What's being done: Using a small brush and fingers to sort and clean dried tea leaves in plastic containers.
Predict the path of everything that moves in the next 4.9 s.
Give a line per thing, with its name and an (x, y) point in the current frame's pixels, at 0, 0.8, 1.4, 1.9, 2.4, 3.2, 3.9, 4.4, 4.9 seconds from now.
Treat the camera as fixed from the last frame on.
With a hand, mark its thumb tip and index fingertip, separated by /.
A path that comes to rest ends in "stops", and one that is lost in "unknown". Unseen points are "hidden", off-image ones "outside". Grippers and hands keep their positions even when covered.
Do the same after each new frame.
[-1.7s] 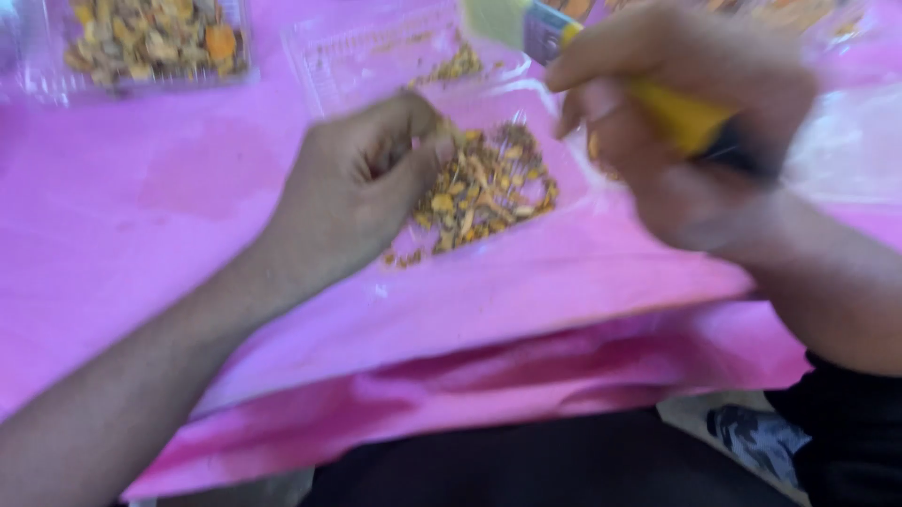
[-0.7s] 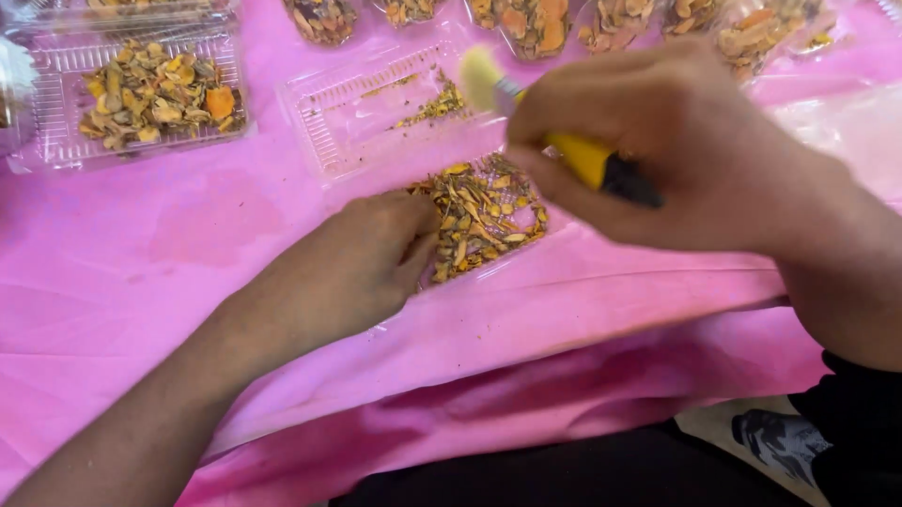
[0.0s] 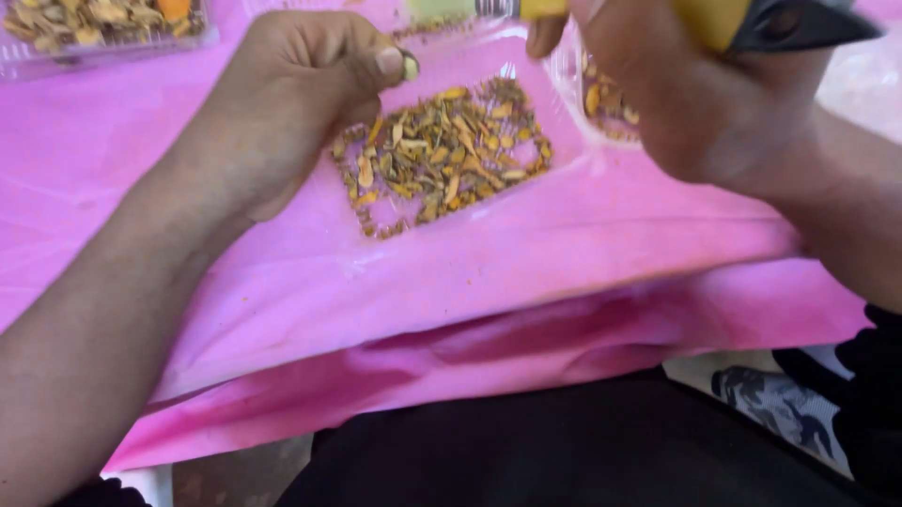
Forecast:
small yellow-handled paintbrush: (641, 14) (478, 64) (500, 98) (621, 22) (495, 55) (493, 99) (488, 87) (491, 78) (559, 117)
pale yellow dried slice: (407, 65) (416, 94) (447, 121) (392, 57) (450, 104) hidden hidden hidden hidden
small orange dried chip: hidden hidden hidden hidden hidden hidden (439, 104) (445, 107) (368, 53)
left hand: (409, 62)/(367, 98) (412, 80)/(393, 120) (431, 130)/(400, 173) (385, 69)/(373, 125) (444, 124)/(418, 168) (362, 150)/(346, 171) (438, 110)/(425, 139) (443, 117)/(432, 143) (362, 79)/(355, 93)
right hand: outside/(564, 50) (457, 116)/(437, 93) (473, 90)/(465, 97) (613, 0)/outside (461, 102)/(462, 103) (464, 135)/(461, 133) (441, 130)/(442, 114) (445, 122)/(452, 112) (522, 110)/(485, 96)

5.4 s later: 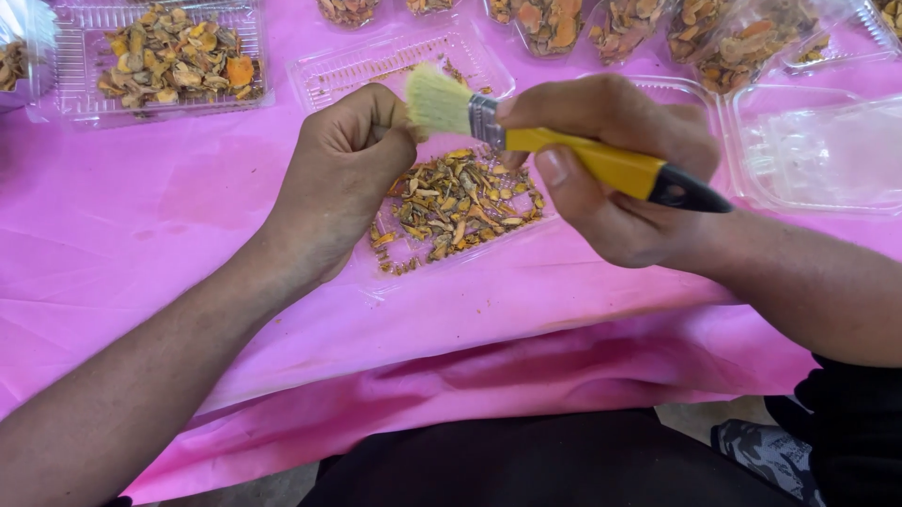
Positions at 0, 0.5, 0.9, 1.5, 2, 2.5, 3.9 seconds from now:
small yellow-handled paintbrush: (564, 146) (501, 135) (527, 137) (487, 139) (496, 142) (502, 146) (592, 112)
left hand: (410, 144)/(400, 155) (418, 172)/(408, 187) (427, 221)/(406, 223) (440, 206)/(412, 216) (439, 195)/(417, 214) (450, 190)/(437, 197) (440, 157)/(427, 177)
right hand: (546, 144)/(516, 110) (504, 158)/(474, 165) (517, 141)/(481, 134) (481, 184)/(465, 172) (514, 174)/(485, 177) (487, 166)/(486, 177) (585, 89)/(573, 68)

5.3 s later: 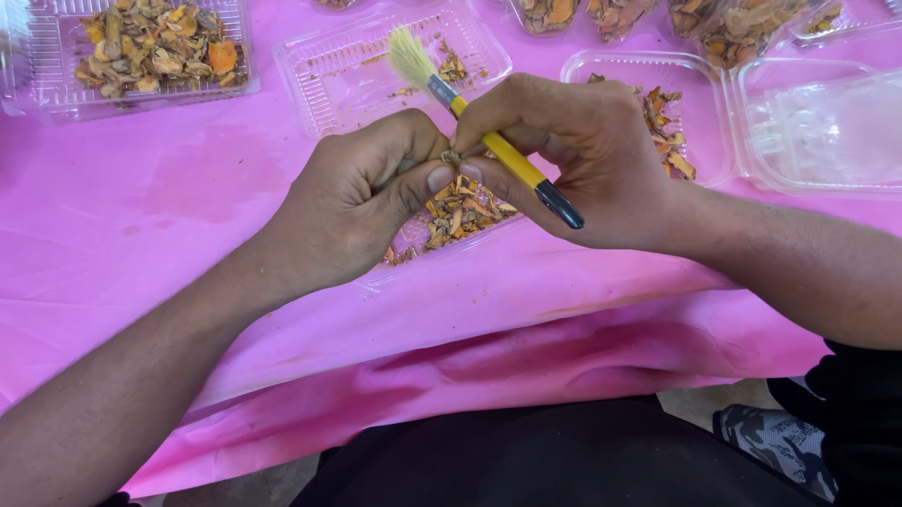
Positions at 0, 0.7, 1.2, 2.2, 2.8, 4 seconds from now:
small yellow-handled paintbrush: (486, 132) (610, 50) (562, 124) (485, 127) (585, 103) (622, 26)
small brown dried piece: (451, 158) (424, 124) (430, 131) (443, 146) (404, 100) hidden
left hand: (446, 168)/(424, 192) (420, 124)/(411, 147) (405, 112)/(408, 124) (437, 156)/(417, 185) (396, 101)/(380, 132) (437, 207)/(437, 209)
right hand: (463, 164)/(464, 152) (610, 36)/(572, 53) (545, 112)/(508, 110) (455, 155)/(457, 144) (571, 90)/(526, 94) (601, 56)/(580, 64)

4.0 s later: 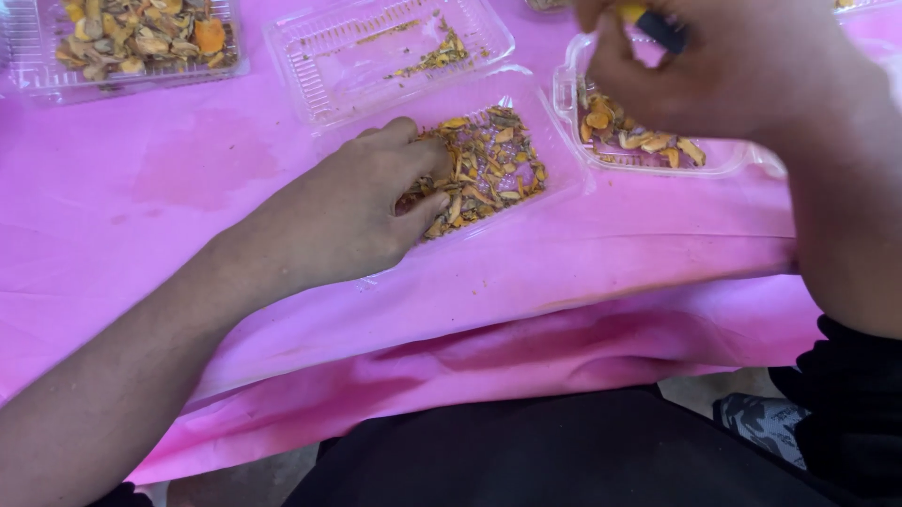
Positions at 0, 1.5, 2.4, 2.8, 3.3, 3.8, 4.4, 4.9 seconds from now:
small yellow-handled paintbrush: (631, 11) (467, 132) (604, 71) (621, 53) (542, 79) (511, 115) (625, 72) (497, 128)
flat orange-brown dried flake: hidden hidden (430, 121) (428, 114) (432, 133) (447, 156) (431, 125) (469, 149)
left hand: (436, 201)/(436, 203) (447, 197)/(433, 217) (413, 135)/(375, 180) (414, 129)/(377, 177) (425, 140)/(393, 185) (443, 164)/(401, 213) (415, 131)/(420, 182) (451, 158)/(455, 196)
right hand: (609, 43)/(587, 52) (485, 205)/(485, 216) (586, 54)/(556, 74) (600, 40)/(560, 51) (510, 90)/(493, 83) (491, 121)/(479, 126) (598, 60)/(550, 55) (468, 159)/(461, 146)

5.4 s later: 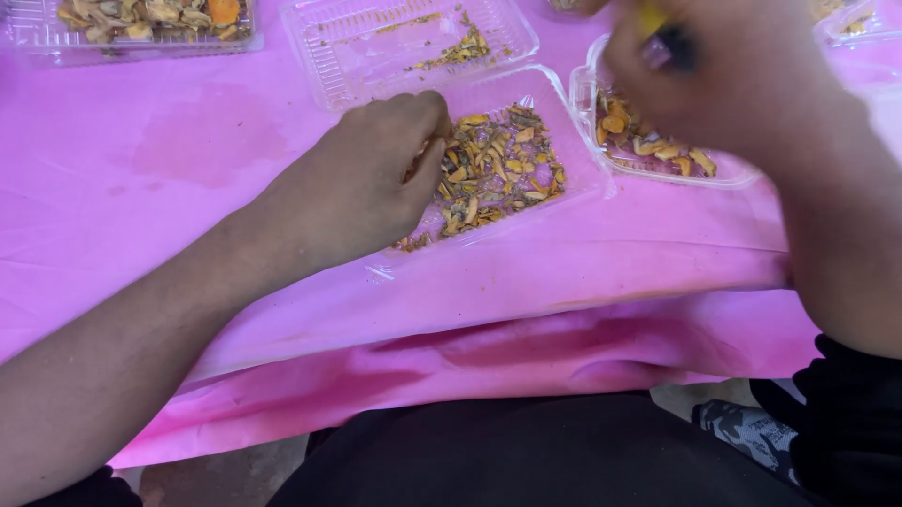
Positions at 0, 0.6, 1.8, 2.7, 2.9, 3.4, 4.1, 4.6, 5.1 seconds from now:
small yellow-handled paintbrush: (651, 21) (514, 84) (529, 82) (522, 95) (607, 72) (623, 91) (703, 4) (540, 108) (731, 9)
thin curved dried strip: hidden hidden hidden (483, 155) (476, 130) (472, 115) (467, 91) (500, 153) hidden
left hand: (431, 142)/(426, 166) (444, 155)/(420, 185) (440, 144)/(438, 158) (470, 168)/(453, 193) (453, 141)/(423, 182) (411, 133)/(391, 163) (453, 113)/(411, 166) (487, 149)/(488, 184) (444, 169)/(425, 181)
right hand: (615, 59)/(572, 39) (517, 147)/(517, 160) (500, 134)/(497, 136) (505, 149)/(513, 154) (587, 80)/(537, 97) (647, 59)/(568, 111) outside/(621, 15) (502, 162)/(503, 155) (648, 14)/(665, 51)

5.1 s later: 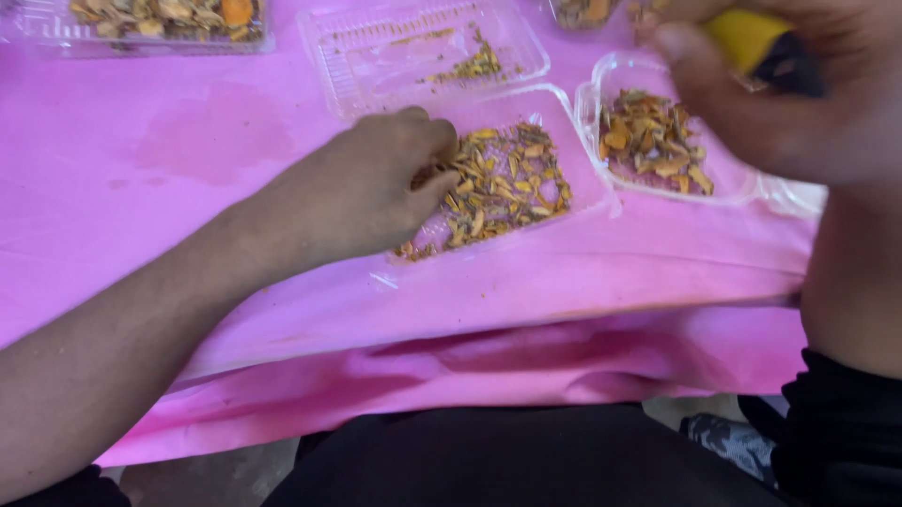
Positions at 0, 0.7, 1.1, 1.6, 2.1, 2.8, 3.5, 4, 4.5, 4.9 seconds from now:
small yellow-handled paintbrush: (733, 31) (585, 140) (618, 112) (590, 135) (570, 155) (574, 154) (551, 109) (554, 105) (655, 110) (606, 149)
reddish-brown dried flake: hidden hidden hidden hidden hidden hidden hidden (497, 140) (467, 117) hidden
left hand: (445, 175)/(426, 186) (457, 187)/(430, 191) (447, 157)/(433, 180) (467, 164)/(461, 153) (433, 183)/(414, 198) (435, 181)/(424, 188) (465, 185)/(445, 193) (484, 164)/(460, 179) (437, 123)/(405, 156) (438, 118)/(398, 153)
right hand: (652, 31)/(668, 68) (560, 128)/(548, 149) (597, 92)/(570, 115) (573, 119)/(555, 138) (548, 144)/(529, 154) (553, 141)/(535, 155) (525, 152)/(506, 130) (511, 141)/(516, 141) (657, 112)/(608, 116) (601, 139)/(566, 129)

